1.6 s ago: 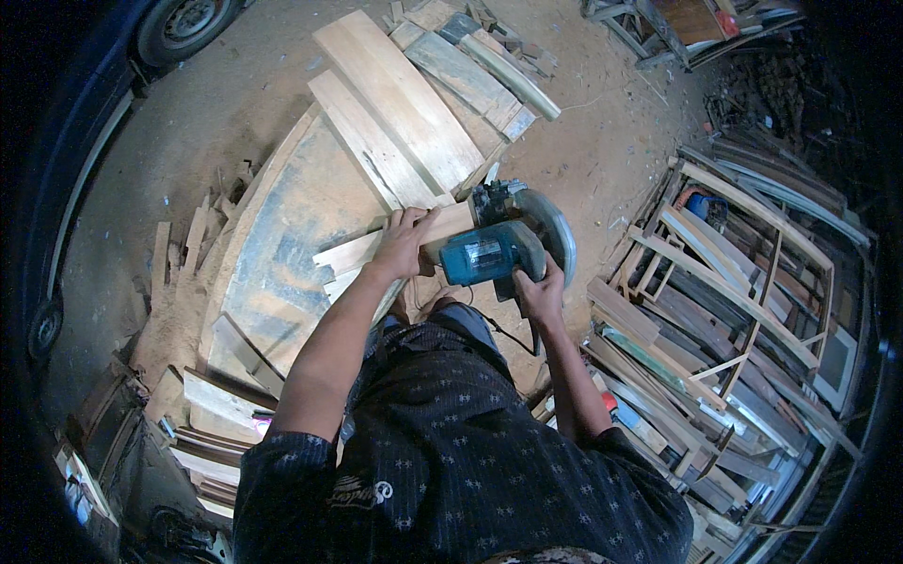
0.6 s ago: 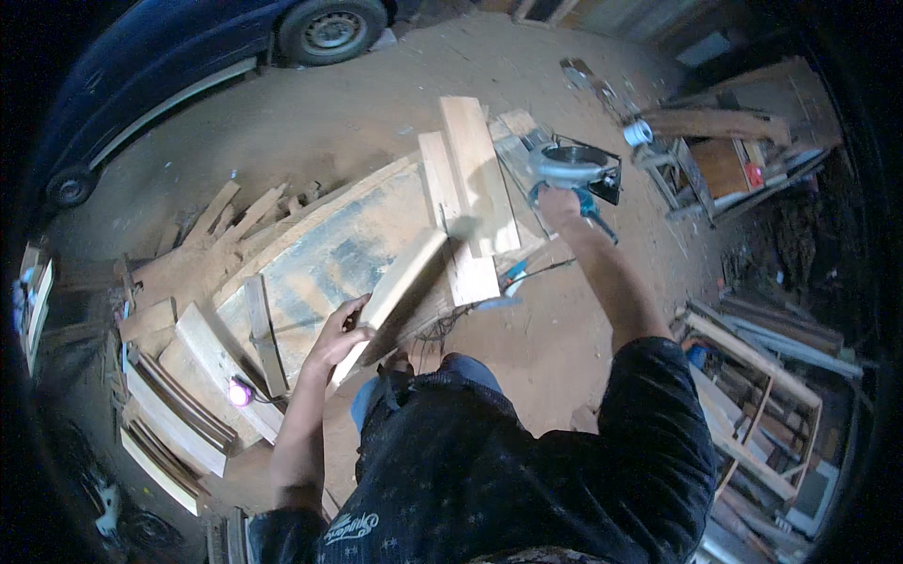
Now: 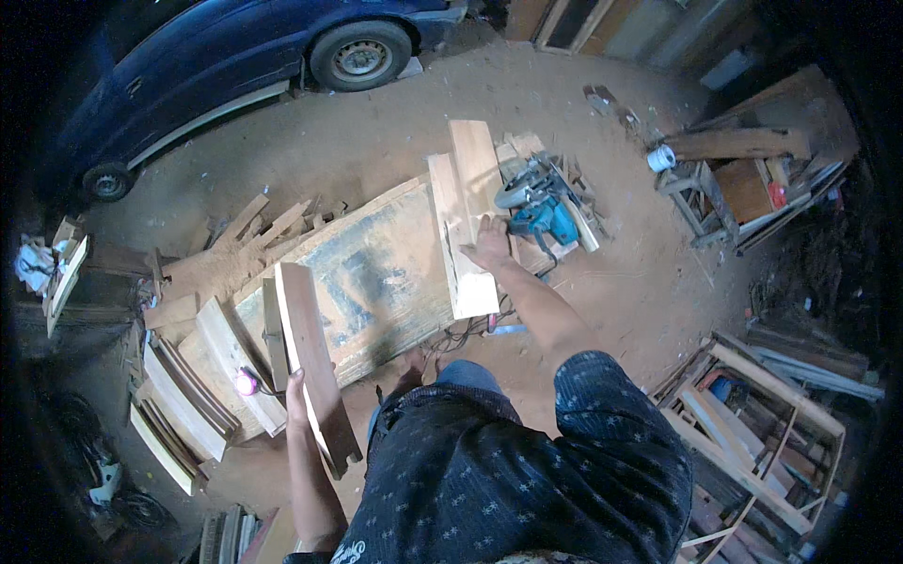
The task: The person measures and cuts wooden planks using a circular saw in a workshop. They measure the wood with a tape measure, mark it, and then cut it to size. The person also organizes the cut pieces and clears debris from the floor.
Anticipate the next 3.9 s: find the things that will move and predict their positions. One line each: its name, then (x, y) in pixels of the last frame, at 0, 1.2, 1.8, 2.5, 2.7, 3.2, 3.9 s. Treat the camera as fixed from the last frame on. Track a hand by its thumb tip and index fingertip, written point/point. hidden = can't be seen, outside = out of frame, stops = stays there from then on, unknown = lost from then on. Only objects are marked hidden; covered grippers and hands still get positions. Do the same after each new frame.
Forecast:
pale plank with notched ends: (315, 367) (317, 420) (323, 497) (254, 520) (248, 523) (213, 481) (184, 428)
pair of plain pale planks: (473, 204) (450, 243) (417, 269) (208, 402) (179, 410) (155, 396) (155, 396)
left hand: (297, 370)/(321, 359) (298, 421)/(320, 403) (307, 505)/(323, 478) (245, 527)/(252, 502) (241, 532)/(246, 506) (211, 491)/(217, 474) (194, 439)/(195, 429)
right hand: (461, 249)/(487, 219) (451, 297)/(480, 277) (431, 304)/(439, 290) (236, 408)/(243, 394) (200, 416)/(208, 403) (235, 482)/(243, 467) (245, 396)/(238, 373)

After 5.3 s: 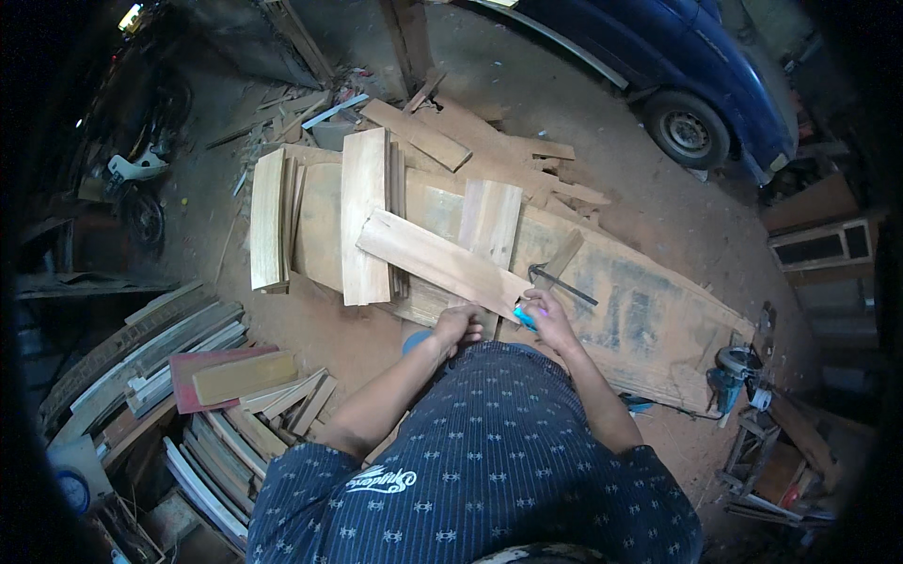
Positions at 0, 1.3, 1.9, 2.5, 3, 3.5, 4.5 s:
teal circular saw: (734, 375) (734, 375) (734, 375) (734, 375) (734, 375) (734, 375) (685, 487)
pale plank with notched ends: (444, 265) (444, 265) (444, 265) (445, 268) (450, 286) (565, 370) (653, 385)
pink tape measure: (526, 313) (551, 330) (546, 330) (518, 356) (570, 336) (560, 344) (560, 344)
left hand: (476, 303)/(480, 315) (350, 236)/(349, 240) (359, 236)/(355, 235) (445, 290)/(454, 238) (427, 314)/(437, 256) (540, 394)/(568, 337) (642, 394)/(669, 371)
right hand: (523, 305)/(526, 295) (537, 334)/(539, 320) (532, 336)/(536, 317) (506, 363)/(517, 338) (567, 334)/(587, 331) (700, 378)/(704, 375) (665, 497)/(663, 494)

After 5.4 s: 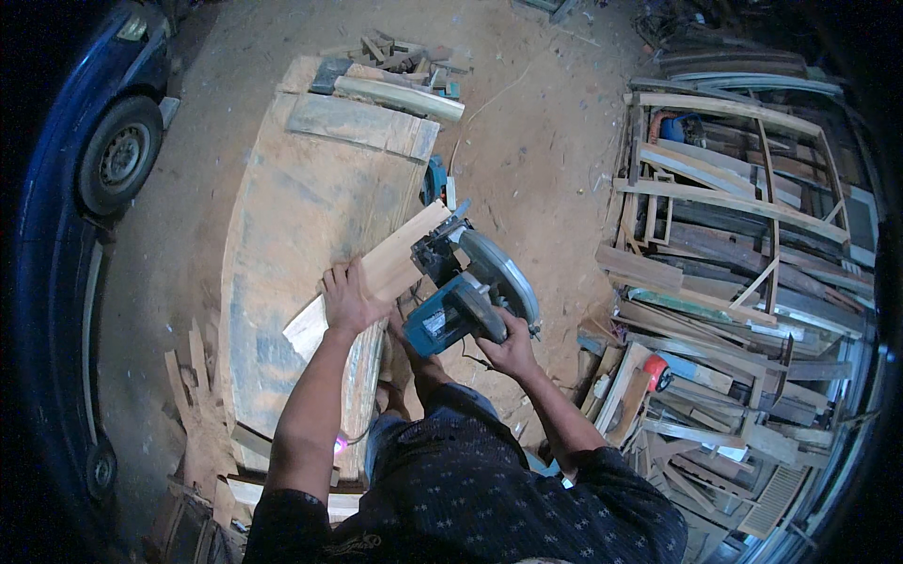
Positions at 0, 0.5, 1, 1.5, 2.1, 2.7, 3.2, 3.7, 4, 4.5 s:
teal circular saw: (470, 286) (461, 277) (443, 257) (432, 248) (433, 255) (426, 241) (428, 239) (349, 107) (342, 147) (324, 180)
pale plank with notched ends: (374, 279) (374, 278) (364, 280) (359, 284) (356, 293) (353, 296) (344, 312) (297, 397) (305, 468) (281, 510)
left hand: (387, 304)/(358, 259) (388, 304)/(358, 258) (379, 308)/(356, 259) (382, 312)/(357, 259) (381, 312)/(357, 261) (387, 313)/(358, 261) (380, 326)/(344, 282) (340, 407)/(274, 406) (344, 483)/(301, 472) (289, 495)/(292, 515)
right hand: (479, 337)/(481, 312) (469, 326)/(475, 301) (450, 302)/(457, 274) (445, 287)/(452, 262) (447, 306)/(454, 279) (436, 287)/(441, 261) (443, 263)/(449, 232) (344, 168)/(343, 159) (349, 195)/(348, 190) (356, 322)/(344, 299)

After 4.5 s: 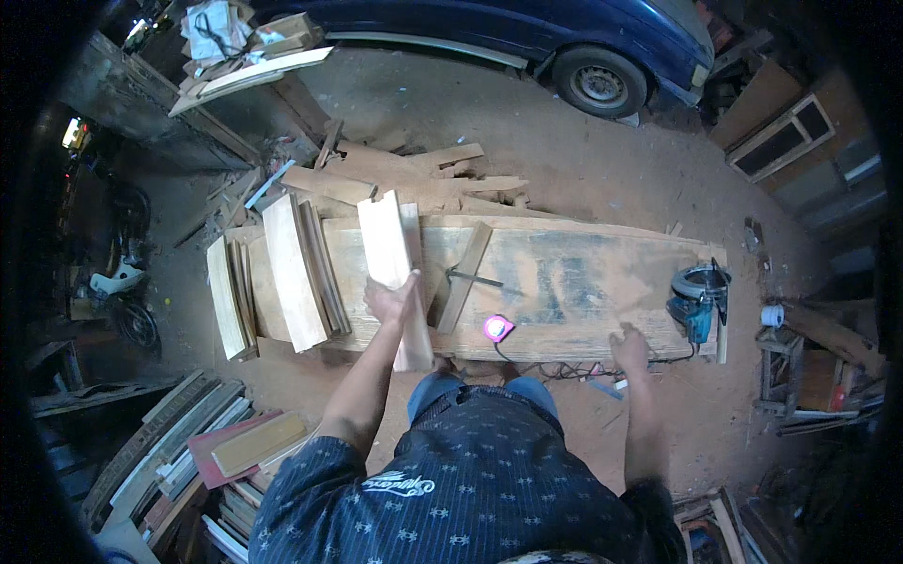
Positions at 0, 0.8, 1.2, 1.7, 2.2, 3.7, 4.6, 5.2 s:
pale plank with notched ends: (391, 268) (404, 278) (404, 279) (370, 269) (373, 280) (371, 290) stops
plank with peeling dark paint: hidden hidden hidden hidden hidden (316, 176) (390, 271) (372, 279)
stack of notched pale planks: (415, 289) (415, 289) (415, 289) (378, 269) (394, 278) (379, 235) stops
left hand: (414, 280)/(369, 278) (400, 312)/(391, 312) (398, 310)/(401, 314) (371, 316)/(374, 315) (375, 306)/(367, 305) (314, 276)/(293, 264) (159, 503)/(144, 463) (305, 331)/(321, 324)
right hand: (612, 337)/(622, 325) (407, 306)/(426, 297) (403, 308)/(416, 308) (380, 322)/(409, 287) (384, 316)/(412, 282) (335, 157)/(332, 184) (406, 332)/(435, 302) (402, 351)/(424, 317)

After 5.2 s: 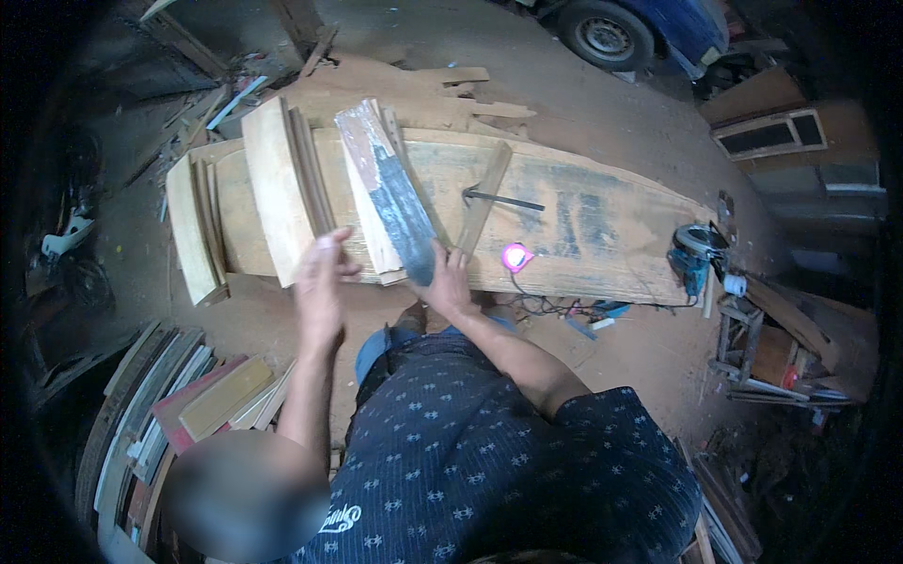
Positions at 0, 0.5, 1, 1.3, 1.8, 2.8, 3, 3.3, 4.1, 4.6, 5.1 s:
pink tape measure: (516, 257) (510, 239) (450, 262) (475, 269) (504, 277) (481, 297) (480, 299) (480, 298) (481, 298) (542, 259) (536, 249)
plank with peeling dark paint: (387, 190) (373, 202) (373, 202) (373, 202) (400, 196) (395, 203) (394, 205) (392, 205) (393, 203) (386, 206) (360, 192)
left hand: (322, 252)/(340, 242) (405, 270)/(413, 270) (439, 246)/(452, 254) (375, 227)/(382, 225) (421, 266)/(423, 276) (429, 272)/(441, 275) (428, 272)/(442, 276) (426, 271)/(442, 274) (425, 268)/(440, 272) (408, 266)/(416, 269) (359, 241)/(356, 255)
right hand: (414, 278)/(441, 239) (503, 242)/(517, 234) (440, 264)/(435, 243) (473, 279)/(461, 263) (495, 266)/(491, 260) (465, 302)/(474, 284) (464, 306)/(474, 288) (463, 307)/(473, 289) (465, 305)/(473, 285) (525, 256)/(539, 238) (521, 247)/(543, 242)

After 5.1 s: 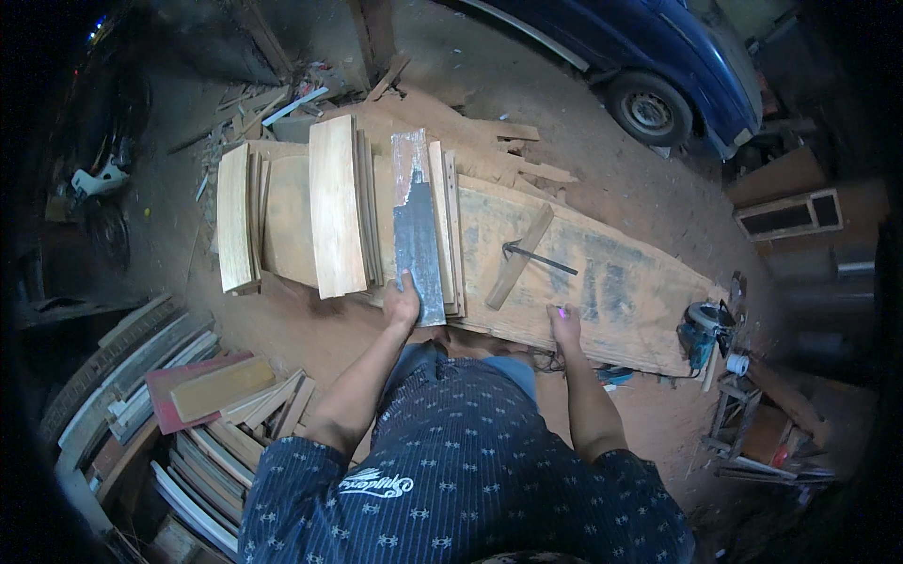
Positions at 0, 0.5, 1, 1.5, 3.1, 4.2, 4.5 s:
pink tape measure: (562, 312) (543, 308) (522, 303) stops
plank with peeling dark paint: (416, 227) (459, 242) (417, 236) (337, 240) (388, 259) (468, 215) (431, 171)
left hand: (406, 272)/(398, 284) (363, 317)/(355, 317) (377, 279)/(371, 281) (311, 246)/(306, 219) (271, 229)/(279, 211) (345, 427)/(358, 433) (330, 425)/(338, 428)
right hand: (549, 307)/(568, 306) (503, 207)/(513, 192) (441, 202)/(446, 176) (383, 291)/(386, 239) (499, 306)/(493, 292) (514, 250)/(531, 248) (479, 198)/(502, 193)

